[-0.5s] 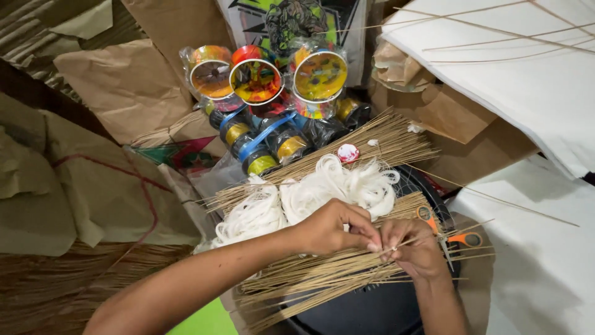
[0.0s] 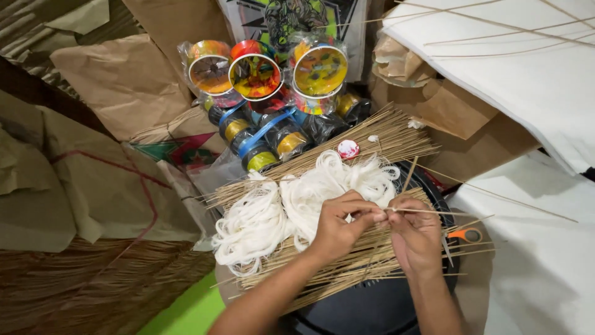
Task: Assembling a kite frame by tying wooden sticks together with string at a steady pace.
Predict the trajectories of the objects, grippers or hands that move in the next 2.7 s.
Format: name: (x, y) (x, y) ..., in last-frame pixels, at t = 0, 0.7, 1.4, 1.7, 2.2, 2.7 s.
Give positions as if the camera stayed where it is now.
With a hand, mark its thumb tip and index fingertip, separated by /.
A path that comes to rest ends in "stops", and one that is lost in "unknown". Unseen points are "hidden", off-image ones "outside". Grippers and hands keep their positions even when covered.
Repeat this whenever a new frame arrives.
crossed thin wooden sticks tied with string (kite frame): (391, 210) (415, 226) (366, 252) (390, 248) (386, 251) (385, 220)
left hand: (383, 215)/(385, 211) (404, 216)/(394, 218) (364, 223)/(364, 244) (381, 243)/(383, 243) (374, 250)/(380, 248) (381, 226)/(382, 224)
right hand: (392, 218)/(397, 210) (369, 218)/(375, 201) (360, 258)/(365, 250) (386, 255)/(390, 247) (383, 256)/(389, 249) (385, 228)/(391, 219)

